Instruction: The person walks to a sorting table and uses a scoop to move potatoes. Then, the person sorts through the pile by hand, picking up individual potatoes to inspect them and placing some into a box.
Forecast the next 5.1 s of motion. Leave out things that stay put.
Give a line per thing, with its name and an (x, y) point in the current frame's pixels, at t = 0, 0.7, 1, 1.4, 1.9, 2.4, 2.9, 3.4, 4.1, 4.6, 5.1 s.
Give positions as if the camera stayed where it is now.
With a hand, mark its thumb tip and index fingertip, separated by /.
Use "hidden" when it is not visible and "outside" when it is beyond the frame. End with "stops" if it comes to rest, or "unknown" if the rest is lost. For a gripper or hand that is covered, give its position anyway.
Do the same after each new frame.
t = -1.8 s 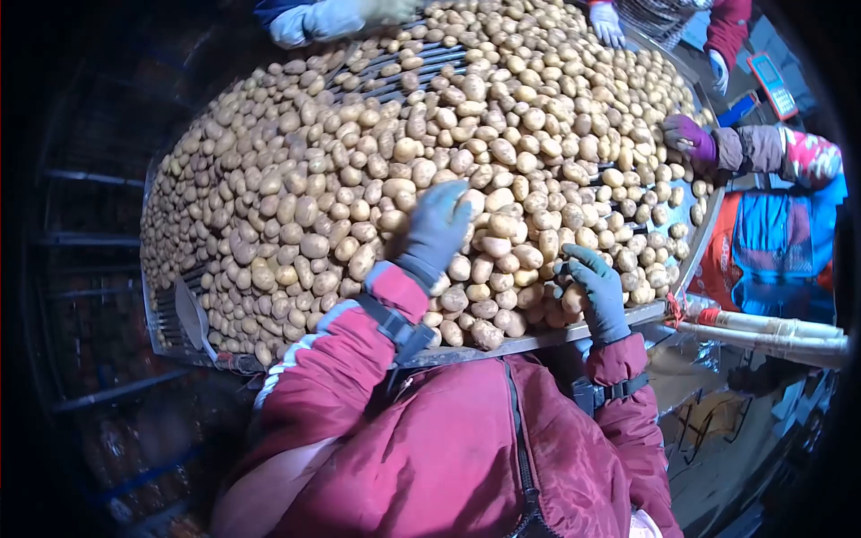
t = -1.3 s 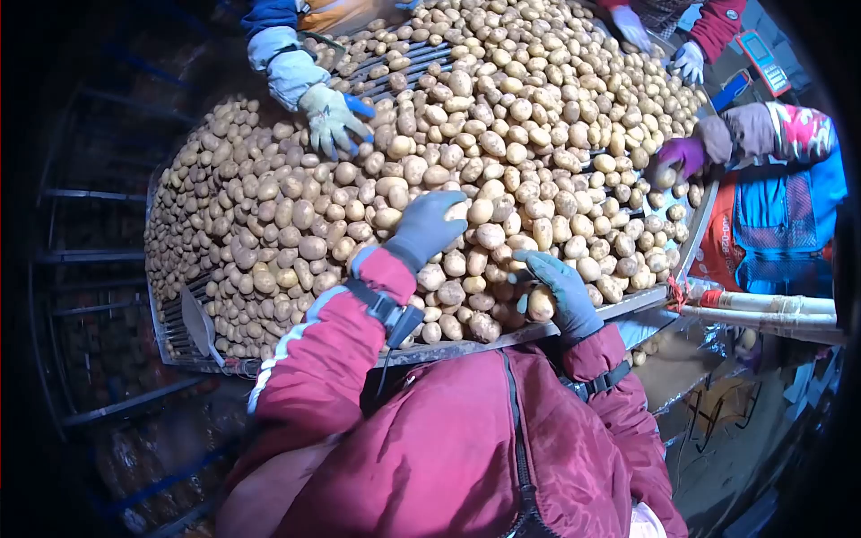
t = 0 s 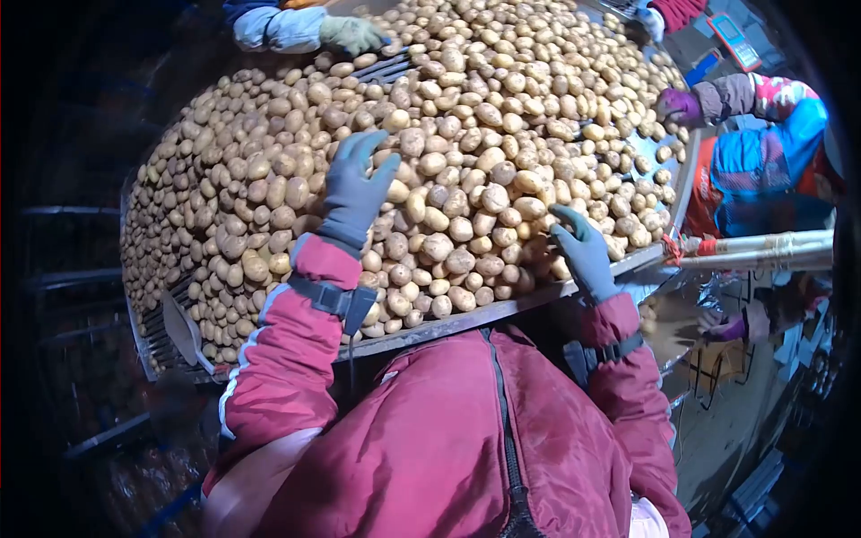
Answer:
round tan potato: hidden (483, 206) (457, 254) (526, 264) (641, 301) hidden hidden hidden hidden hidden hidden
pinkish tan potato: hidden (363, 226) (428, 226) (498, 240) hidden hidden hidden hidden hidden hidden hidden
round pale potato: hidden hidden hidden hidden hidden hidden (472, 260) (458, 248) (456, 242) (594, 279) hidden
pale oval potato: hidden hidden hidden hidden hidden hidden hidden (314, 192) (438, 215) (595, 240) hidden
left hand: (393, 166)/(385, 143) (371, 233)/(357, 211) (428, 236)/(425, 206) (435, 253)/(441, 240) (321, 242)/(312, 212) (423, 231)/(407, 210) (354, 217)/(340, 199) (322, 199)/(304, 182) (428, 220)/(430, 210) (407, 231)/(409, 216) (297, 230)/(297, 215)
right hand: (554, 229)/(555, 213) (496, 180)/(478, 182) (440, 230)/(430, 229) (517, 223)/(499, 235) (655, 295)/(649, 289) (512, 237)/(499, 233) (461, 249)/(450, 246) (452, 225)/(438, 238) (460, 196)/(434, 213) (611, 240)/(593, 245) (574, 247)/(572, 236)

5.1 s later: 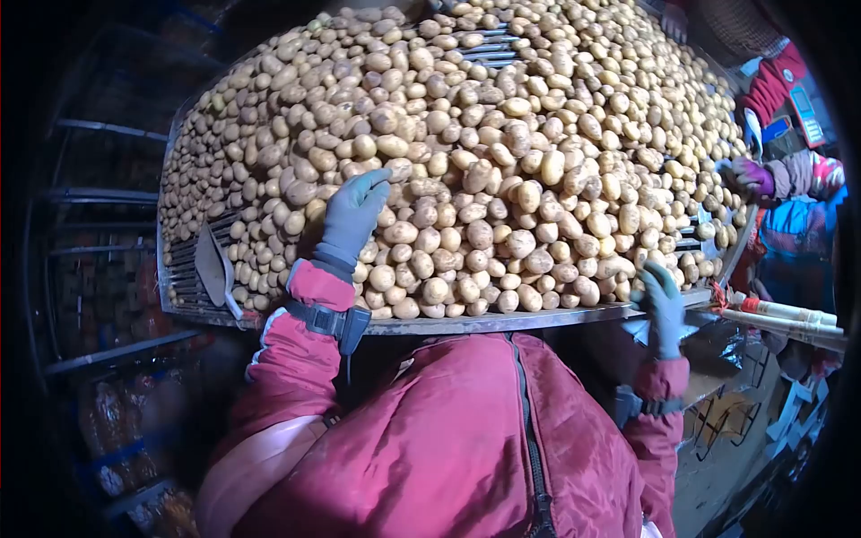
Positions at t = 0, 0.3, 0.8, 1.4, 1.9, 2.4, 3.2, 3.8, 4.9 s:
oval tan potato: hidden hidden hidden (488, 263) (456, 268) (505, 285) (688, 367) hidden hidden
small yellow potato: hidden hidden hidden hidden hidden (411, 222) (701, 346) hidden hidden
left hand: (385, 191)/(386, 175) (360, 245)/(360, 234) (392, 296)/(382, 265) (379, 247)/(375, 223) (366, 223)/(363, 206) (426, 226)/(417, 205) (442, 192)/(434, 173) (398, 166)/(371, 135) (432, 119)/(424, 96)
right hand: (647, 275)/(645, 264) (437, 247)/(429, 235) (381, 236)/(390, 218) (474, 266)/(465, 249) (453, 244)/(437, 240) (505, 260)/(486, 258) (707, 344)/(703, 333) (537, 165)/(533, 155) (590, 135)/(565, 146)

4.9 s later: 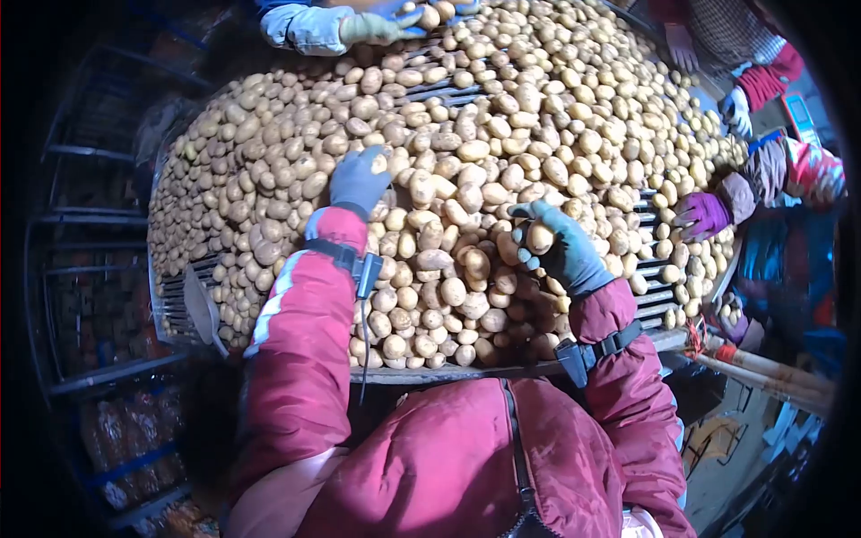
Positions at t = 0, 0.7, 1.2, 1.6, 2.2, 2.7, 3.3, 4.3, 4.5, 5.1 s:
oval speckled potato: (540, 238) (482, 291) (457, 328) (664, 404) hidden hidden hidden hidden hidden hidden
tan potato: (379, 164) (443, 233) hidden hidden hidden hidden hidden hidden hidden hidden
smooth pale potato: hidden hidden hidden hidden (349, 237) (361, 262) (417, 292) hidden hidden hidden
oval yellow potato: hidden hidden hidden hidden (506, 250) (477, 217) (454, 299) hidden hidden hidden
left hand: (387, 173)/(379, 148) (398, 250)/(402, 220) (452, 326)/(456, 296) (311, 234)/(318, 225) (361, 248)/(345, 224) (359, 264)/(361, 242) (423, 306)/(422, 262) (396, 248)/(391, 225) (402, 256)/(388, 231) (540, 235)/(520, 199)
right hand: (540, 202)/(514, 212) (497, 254)/(460, 264) (455, 311)/(449, 301) (680, 390)/(681, 380) (537, 248)/(534, 236) (477, 221)/(476, 201) (455, 298)/(438, 273) (646, 398)/(659, 382) (530, 372)/(529, 347) (527, 333)/(517, 292)

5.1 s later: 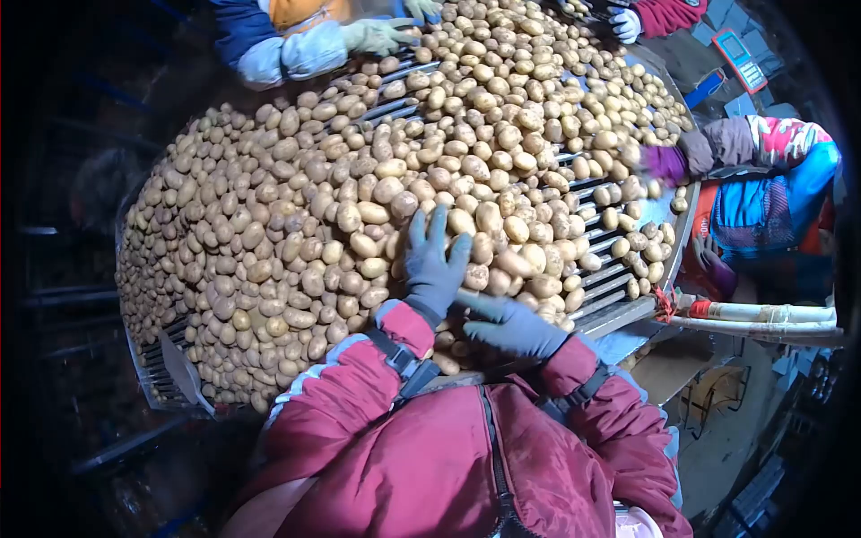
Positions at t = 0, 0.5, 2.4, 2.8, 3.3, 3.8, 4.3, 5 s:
large greenish potato: hidden hidden (256, 319) (256, 319) (257, 309) (271, 315) (299, 324) (542, 356)
left hand: (467, 239)/(440, 208) (401, 183)/(388, 159) (329, 287)/(305, 267) (434, 249)/(419, 213) (269, 314)/(248, 293) (288, 329)/(260, 299) (298, 319)/(300, 296) (370, 287)/(360, 255)
right hand: (471, 338)/(453, 300) (594, 194)/(587, 183) (337, 399)/(324, 381) (423, 317)/(414, 313) (419, 278)/(410, 273) (379, 313)/(374, 306) (343, 346)/(347, 320) (556, 361)/(541, 339)

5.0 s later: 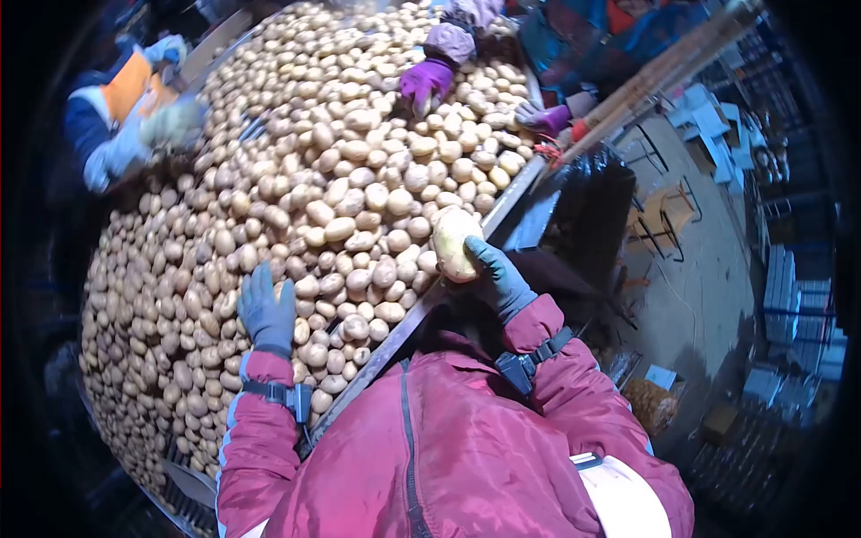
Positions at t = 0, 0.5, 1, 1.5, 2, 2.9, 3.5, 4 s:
large greenish potato: (457, 243) (587, 279) hidden hidden hidden hidden hidden hidden
left hand: (288, 287)/(265, 264) (282, 283)/(263, 265) (283, 283)/(264, 269) (301, 292)/(276, 278) (308, 223)/(279, 216) (297, 258)/(272, 242) (192, 274)/(179, 261) (226, 278)/(209, 255)
right hand: (472, 239)/(451, 236) (583, 282)/(591, 281) (557, 242)/(542, 244) (352, 333)/(322, 328) (332, 246)/(316, 231) (275, 205)/(272, 202) (267, 269)/(251, 259) (266, 240)/(267, 239)

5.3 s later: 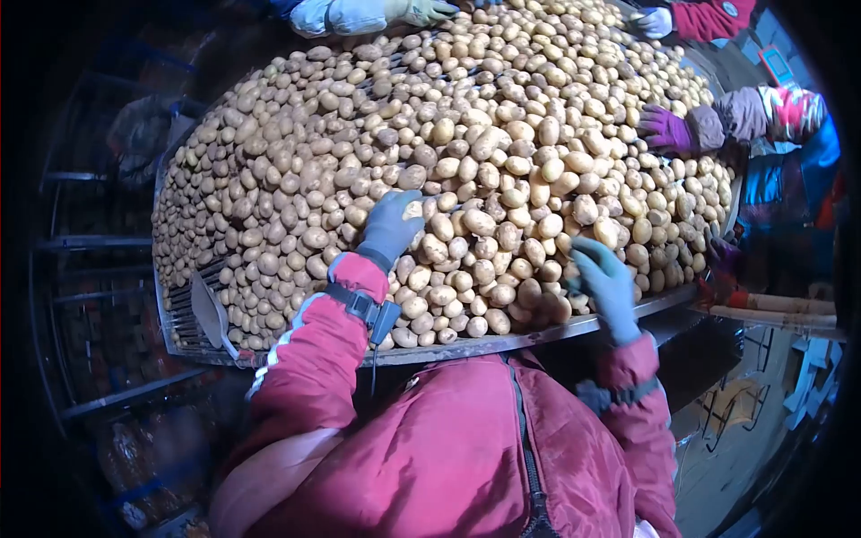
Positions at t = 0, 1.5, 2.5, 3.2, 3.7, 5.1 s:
large speckled potato: (413, 211) (368, 266) (472, 282) (617, 362) hidden hidden
yellow potato: hidden (387, 275) (488, 305) (622, 381) hidden hidden
pinkish oval potato: hidden hidden (384, 161) (614, 337) hidden hidden
left hand: (421, 221)/(419, 196) (360, 226)/(346, 204) (376, 153)/(388, 143) (611, 344)/(620, 324) (576, 309)/(578, 293) (265, 261)/(277, 249)
right hand: (578, 257)/(572, 243) (377, 236)/(359, 260) (499, 266)/(472, 255) (633, 357)/(621, 341) (647, 329)/(632, 314) (334, 237)/(334, 231)

